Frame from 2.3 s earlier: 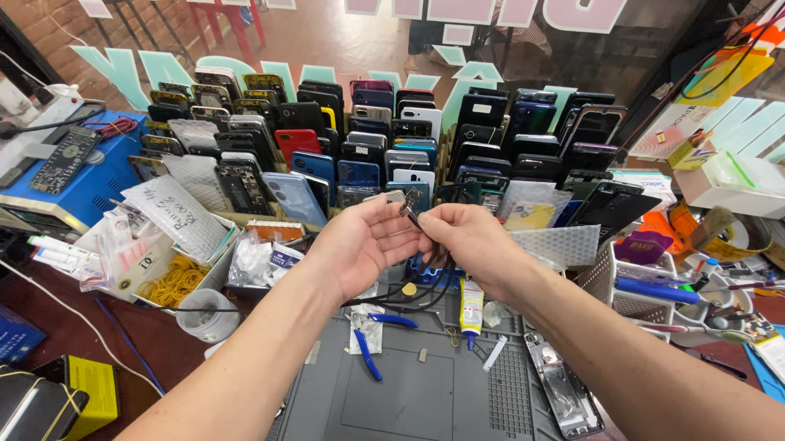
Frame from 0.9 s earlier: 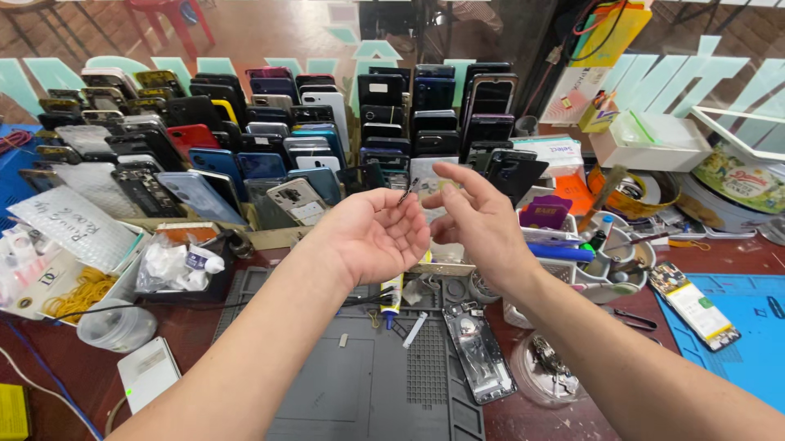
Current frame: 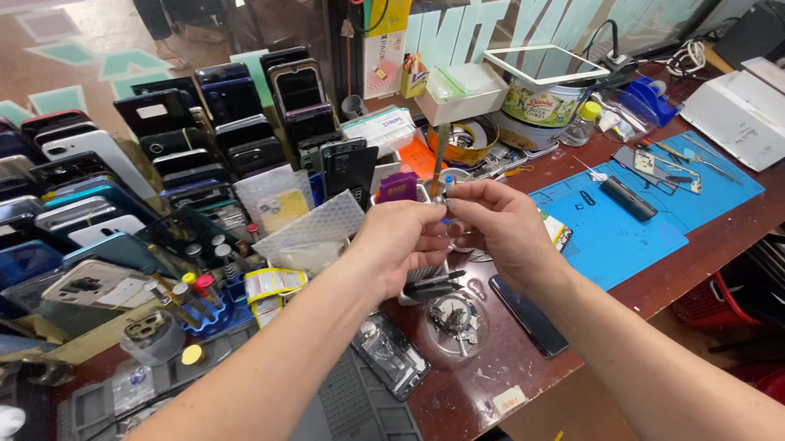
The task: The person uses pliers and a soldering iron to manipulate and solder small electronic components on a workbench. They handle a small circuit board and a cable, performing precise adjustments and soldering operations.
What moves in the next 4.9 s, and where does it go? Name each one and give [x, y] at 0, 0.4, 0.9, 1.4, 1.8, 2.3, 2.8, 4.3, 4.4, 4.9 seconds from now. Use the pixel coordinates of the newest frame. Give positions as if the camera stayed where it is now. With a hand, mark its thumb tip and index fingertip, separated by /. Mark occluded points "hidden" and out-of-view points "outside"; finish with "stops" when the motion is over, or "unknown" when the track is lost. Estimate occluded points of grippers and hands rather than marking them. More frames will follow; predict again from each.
small circuit board: [439, 200] [518, 193] [532, 181] [544, 171] [574, 150] [627, 135] [682, 120] [760, 93] [770, 83] [774, 93]
opened phone with exposed battery: [553, 232] [533, 221] [522, 218] [550, 181] [567, 161] [616, 126] [639, 106] [729, 77] [732, 75] [743, 89]
left hand: [439, 211]/[442, 217] [513, 193]/[511, 199] [518, 202]/[515, 209] [532, 169]/[526, 170] [556, 147]/[548, 151] [595, 124]/[587, 121] [632, 122]/[581, 102] [726, 86]/[708, 81] [727, 89]/[716, 87] [747, 100]/[730, 104]
right hand: [456, 200]/[450, 195] [539, 224]/[545, 209] [521, 227]/[524, 221] [556, 171]/[537, 167] [591, 150]/[577, 146] [654, 113]/[638, 109] [694, 125]/[688, 117] [778, 83]/[769, 86] outside/[784, 82] outside

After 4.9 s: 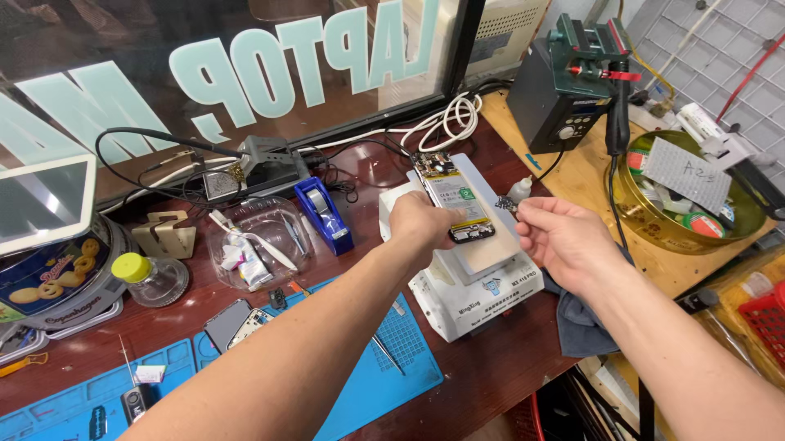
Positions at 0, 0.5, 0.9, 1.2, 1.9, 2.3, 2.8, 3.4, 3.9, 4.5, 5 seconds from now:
small circuit board: [505, 203] [477, 234] [474, 236] [466, 221] [473, 239] [478, 235] [474, 234] [470, 234] [474, 235] [482, 232] [480, 233]
opened phone with exposed battery: [451, 196] [452, 195] [472, 195] stops
left hand: [462, 214]/[446, 215] [451, 237]/[437, 217] [477, 247]/[459, 237] [477, 227]/[474, 225] [473, 252]/[466, 245] [477, 249]/[466, 241] [466, 241]/[460, 235] [457, 239]/[457, 235] [465, 237]/[460, 238] [471, 243]/[472, 241] [470, 244]/[471, 239]
right hand: [526, 206]/[524, 205] [495, 236]/[491, 236] [490, 231]/[484, 232] [487, 224]/[477, 225] [485, 241]/[481, 234] [487, 245]/[484, 235] [485, 238]/[485, 233] [485, 238]/[484, 233] [485, 230]/[486, 223] [470, 172]/[463, 158] [458, 171]/[444, 155]

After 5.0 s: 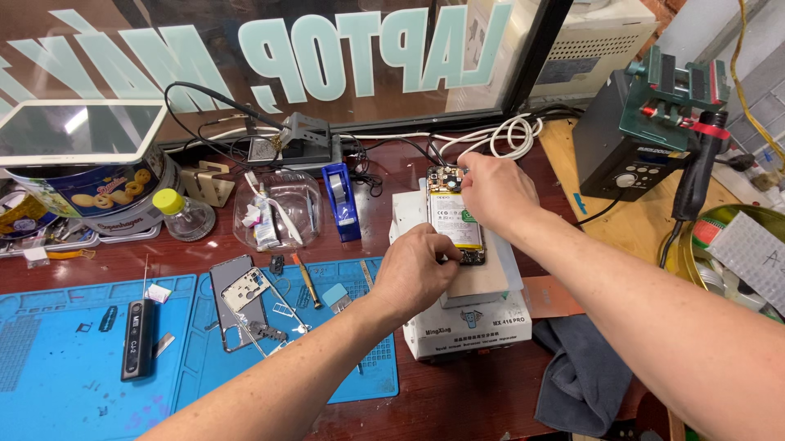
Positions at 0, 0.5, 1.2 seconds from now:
right hand: [472, 187]/[463, 167] [473, 195]/[474, 180] [468, 198]/[467, 193]

